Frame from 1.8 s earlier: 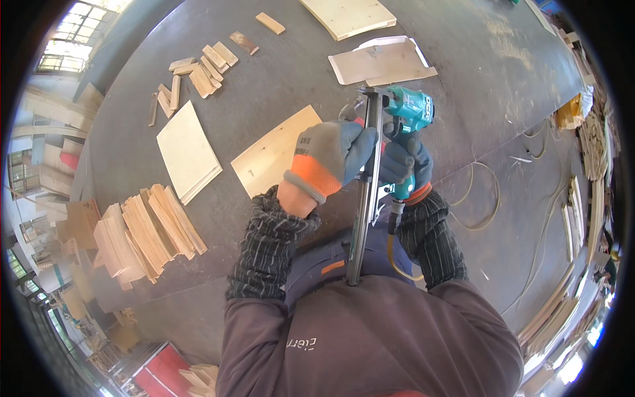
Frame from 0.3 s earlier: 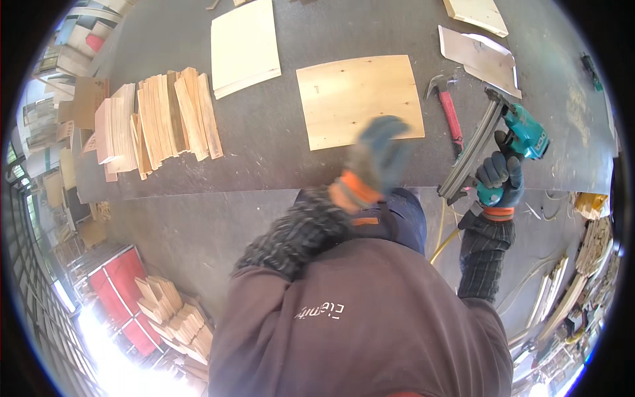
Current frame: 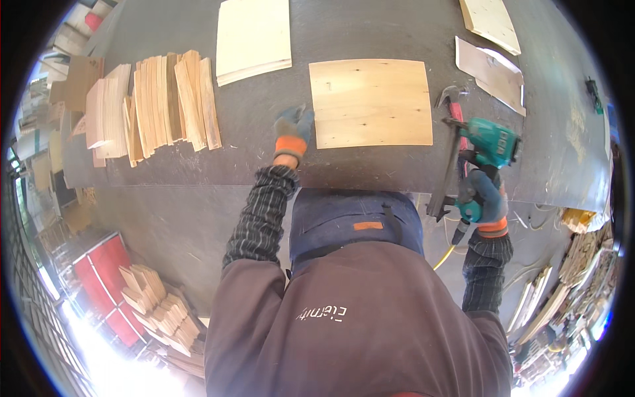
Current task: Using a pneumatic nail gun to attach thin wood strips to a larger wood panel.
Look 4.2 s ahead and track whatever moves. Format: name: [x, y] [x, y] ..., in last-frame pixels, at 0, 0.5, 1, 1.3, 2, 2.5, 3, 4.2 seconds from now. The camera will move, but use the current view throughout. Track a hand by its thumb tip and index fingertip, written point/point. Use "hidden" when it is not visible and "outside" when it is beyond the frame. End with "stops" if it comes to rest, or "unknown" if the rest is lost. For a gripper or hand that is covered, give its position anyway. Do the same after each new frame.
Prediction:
teal pneumatic nail gun: [479, 164] [366, 117] [342, 96] [341, 107] [345, 127] [369, 134] [492, 144] [491, 147]
left hand: [312, 113]/[306, 108] [325, 128]/[321, 121] [327, 127]/[322, 120] [328, 127]/[323, 120] [334, 146]/[319, 141] [332, 147]/[318, 138] [333, 90]/[320, 77] [336, 17]/[339, 18]
right hand: [482, 174]/[472, 152] [367, 133]/[367, 130] [342, 108]/[347, 109] [341, 118]/[345, 117] [346, 141]/[348, 138] [373, 147]/[369, 135] [487, 153]/[490, 141] [487, 162]/[499, 147]

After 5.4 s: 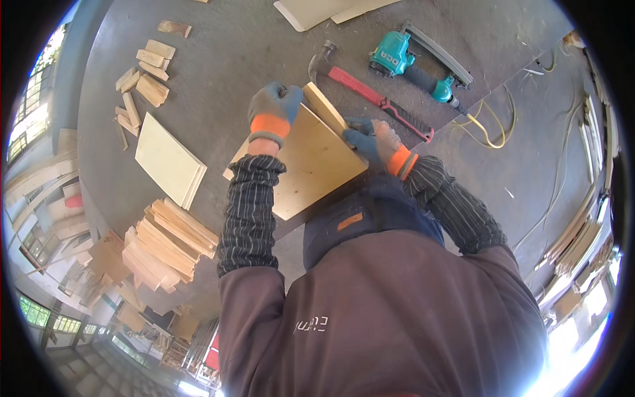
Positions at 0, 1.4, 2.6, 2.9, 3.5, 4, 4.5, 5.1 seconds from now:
teal pneumatic nail gun: [417, 64] [417, 64] [417, 64] [417, 64] [424, 60] [389, 148] [385, 154] [361, 133]
knotty plywood panel: [301, 161] [318, 176] [319, 173] [319, 172] [318, 169] [320, 157] stops
short wood strip: [326, 111] [343, 151] [337, 141] [339, 141] [332, 131] hidden hidden hidden
left hand: [294, 91]/[286, 97] [328, 123]/[320, 129] [322, 138]/[324, 130] [320, 138]/[322, 129] [312, 118]/[308, 117] [312, 105]/[312, 104] [317, 105]/[312, 103] [317, 104]/[312, 103]
right hand: [349, 135]/[343, 126] [364, 171]/[344, 169] [365, 170]/[348, 172] [365, 167]/[349, 171] [422, 76]/[427, 47] [398, 171]/[395, 156] [395, 174]/[393, 159] [371, 154]/[370, 140]

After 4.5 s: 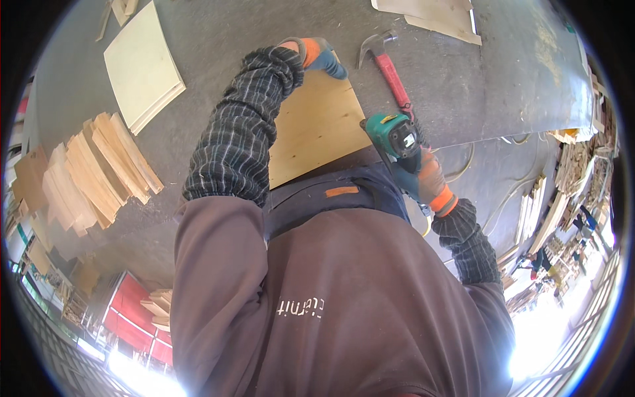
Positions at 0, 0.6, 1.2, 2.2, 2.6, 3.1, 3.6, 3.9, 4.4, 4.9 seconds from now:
teal pneumatic nail gun: [395, 147] [392, 119] [383, 99] [394, 139] [422, 148] [452, 80] [452, 77] [453, 84] [445, 90] [445, 90]
knotty plywood panel: [308, 123] [310, 125] [316, 124] [312, 124] [312, 127] [282, 133] stops
long pale wood strip: hidden hidden hidden hidden hidden [111, 183] [110, 176] [120, 145] [243, 75] [256, 11]
left hand: [342, 74]/[333, 70] [340, 73]/[331, 70] [334, 72]/[346, 67] [349, 71]/[334, 65] [354, 71]/[332, 66] [332, 70]/[313, 52] [147, 179]/[135, 187] [145, 179]/[146, 169] [204, 93]/[213, 91] [256, 96]/[260, 86]
right hand: [396, 169]/[396, 155] [391, 141]/[390, 129] [379, 119]/[374, 108] [392, 158]/[392, 147] [412, 163]/[412, 156] [455, 92]/[457, 84] [459, 92]/[460, 90] [459, 92]/[465, 79] [340, 67]/[348, 41] [295, 48]/[292, 37]

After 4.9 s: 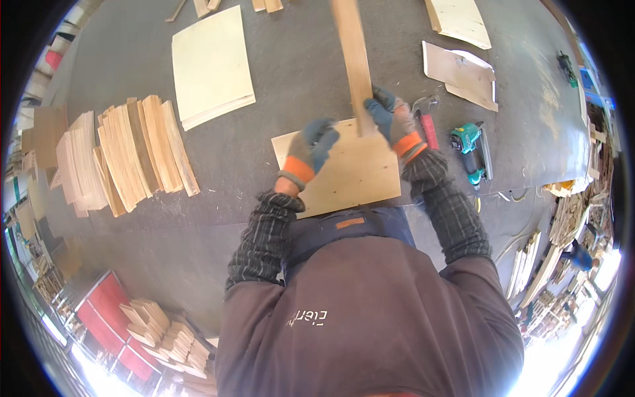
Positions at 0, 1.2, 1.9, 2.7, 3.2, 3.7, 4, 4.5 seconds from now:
long pale wood strip: [353, 58] [331, 126] [279, 122] [238, 166] stops
long tan wood strip: [162, 143] [162, 143] [162, 143] [162, 143] [176, 146] [242, 156] stops
left hand: [326, 129]/[326, 121] [280, 145]/[281, 136] [244, 146]/[229, 137] [189, 186]/[170, 192] [192, 189]/[177, 189] [233, 196]/[212, 187] [245, 175]/[230, 162] [244, 170]/[232, 161]
right hand: [368, 97]/[364, 87] [385, 124]/[381, 114] [345, 95]/[341, 85] [338, 100]/[330, 88] [382, 118]/[376, 105] [385, 132]/[379, 120] [381, 132]/[373, 120] [380, 135]/[374, 124]

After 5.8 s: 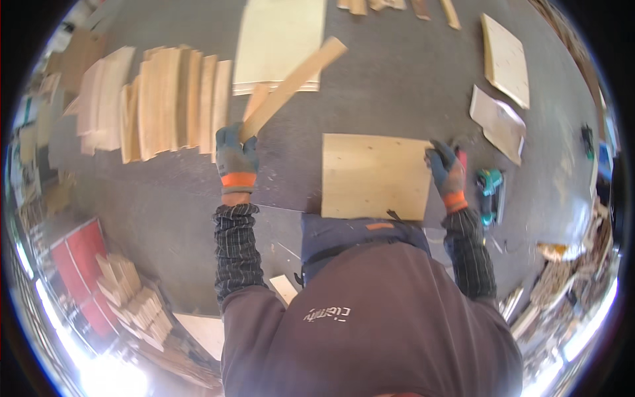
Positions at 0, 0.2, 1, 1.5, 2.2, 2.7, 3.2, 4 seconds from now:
long tan wood strip: [290, 87] [354, 113] [384, 139] [381, 140] [380, 141] [378, 140] [402, 140] hidden
left hand: [257, 135]/[245, 123] [302, 130]/[302, 115] [326, 142]/[331, 134] [328, 144]/[325, 137] [324, 145]/[318, 143] [323, 144]/[317, 140] [388, 146]/[386, 135] [385, 144]/[383, 138]
right hand: [435, 154]/[435, 143] [442, 144]/[444, 132] [426, 150]/[429, 139] [425, 153]/[431, 141] [423, 154]/[431, 144] [419, 153]/[426, 144] [423, 150]/[431, 143] [489, 202]/[494, 192]

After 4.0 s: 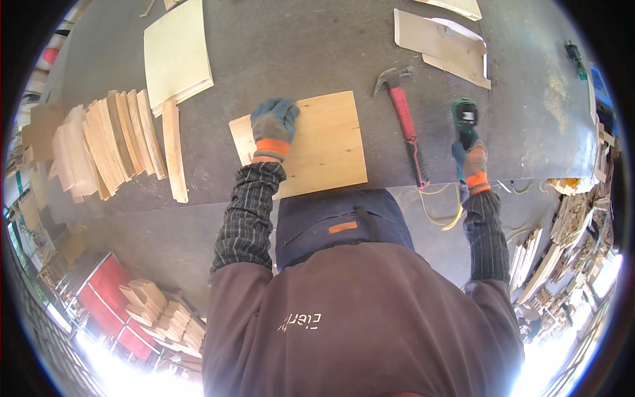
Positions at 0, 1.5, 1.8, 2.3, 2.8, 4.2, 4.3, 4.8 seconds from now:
teal pneumatic nail gun: [465, 127] [320, 126] [262, 133] [282, 129] [338, 123] [477, 122] stops
knotty plywood panel: [306, 145] [289, 150] [293, 149] [293, 150] [300, 149] [296, 142] [300, 151] [434, 18]
left hand: [298, 108]/[294, 103] [255, 135]/[239, 114] [262, 141]/[243, 110] [262, 142]/[246, 112] [260, 141]/[245, 113] [260, 165]/[253, 165] [252, 158]/[248, 163] [238, 150]/[238, 143]
right hand: [457, 141]/[462, 128] [321, 144]/[320, 135] [267, 147]/[273, 139] [288, 141]/[294, 135] [341, 135]/[341, 131] [350, 157]/[365, 150] [354, 154]/[364, 153] [477, 52]/[461, 48]

